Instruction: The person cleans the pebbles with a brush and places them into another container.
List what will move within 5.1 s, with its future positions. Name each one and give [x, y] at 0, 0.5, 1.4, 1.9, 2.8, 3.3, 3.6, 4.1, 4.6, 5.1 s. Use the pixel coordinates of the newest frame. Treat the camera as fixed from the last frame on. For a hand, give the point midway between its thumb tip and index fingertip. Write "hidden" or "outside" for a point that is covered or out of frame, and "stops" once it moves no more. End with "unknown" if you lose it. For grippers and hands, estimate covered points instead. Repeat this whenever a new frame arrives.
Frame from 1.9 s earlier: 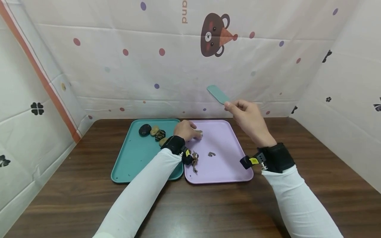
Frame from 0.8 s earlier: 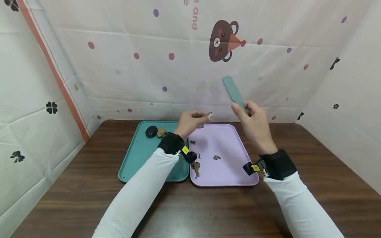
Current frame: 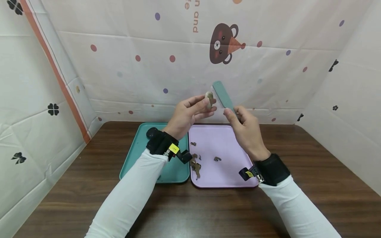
teal cleaning brush: [228, 104] [224, 108] [221, 109] [221, 109] [219, 110] [223, 106] [223, 107] [221, 109] [225, 107] [220, 110]
pale gray-green pebble: [209, 99] [203, 94] [203, 94] [205, 97] [203, 97] [204, 97] [204, 97] [203, 98] [206, 99] [201, 94]
left hand: [210, 98] [203, 93] stops
right hand: [228, 113] [225, 116] [223, 116] [222, 115] [221, 116] [222, 115] [222, 116] [223, 116] [223, 116] [221, 119]

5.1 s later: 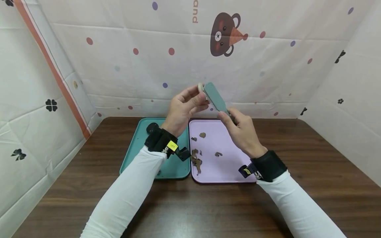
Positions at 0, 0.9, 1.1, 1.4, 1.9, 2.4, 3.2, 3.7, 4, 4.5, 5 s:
pale gray-green pebble: [201, 89] [203, 97] [205, 96] [201, 93] [204, 96] [204, 96] [207, 98] [206, 98] [202, 96] [205, 99] [204, 96]

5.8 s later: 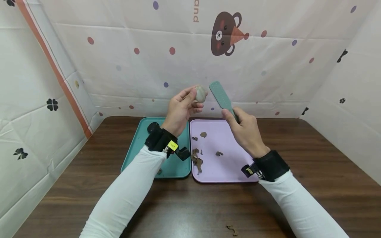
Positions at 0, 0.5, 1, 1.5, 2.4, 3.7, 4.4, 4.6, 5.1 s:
teal cleaning brush: [226, 104] [227, 103] [228, 104] [230, 104] [232, 105] [233, 106] [234, 107] [235, 109] [236, 110]
pale gray-green pebble: [200, 95] [198, 95] [194, 97] [188, 100] [182, 104] [177, 106] [174, 107] [172, 108] [168, 109]
left hand: [197, 87] [196, 89] [192, 91] [189, 94] [183, 100] [177, 101] [173, 101] [171, 102] [167, 104]
right hand: [227, 115] [229, 115] [230, 115] [231, 114] [233, 114] [234, 112] [237, 113] [238, 114] [239, 116]

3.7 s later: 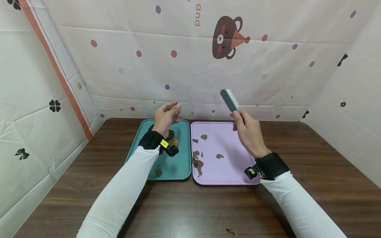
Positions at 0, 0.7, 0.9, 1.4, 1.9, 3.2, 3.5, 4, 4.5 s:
teal cleaning brush: [233, 108] [235, 110] [235, 111] [237, 112] [238, 114] [236, 119] [236, 120] [234, 123] [235, 125]
pale gray-green pebble: [178, 108] [175, 109] [173, 110] [169, 111] [170, 115] [176, 119] [176, 120] [178, 123] [178, 123]
left hand: [179, 103] [174, 103] [173, 104] [168, 106] [170, 111] [176, 118] [177, 119] [178, 121] [179, 123]
right hand: [235, 114] [238, 115] [239, 116] [240, 118] [240, 120] [240, 123] [239, 125] [238, 128] [239, 129]

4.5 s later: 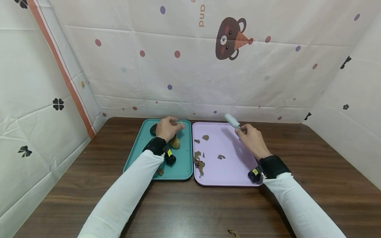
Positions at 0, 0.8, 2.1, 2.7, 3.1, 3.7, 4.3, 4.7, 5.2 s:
teal cleaning brush: [237, 126] [236, 129] [234, 135] [234, 138] [233, 138] stops
pale gray-green pebble: [180, 124] [179, 126] [181, 129] [181, 130] stops
left hand: [181, 123] [180, 126] [182, 128] [183, 130] stops
right hand: [241, 130] [240, 133] [239, 138] [239, 140] [239, 141] [238, 142] stops

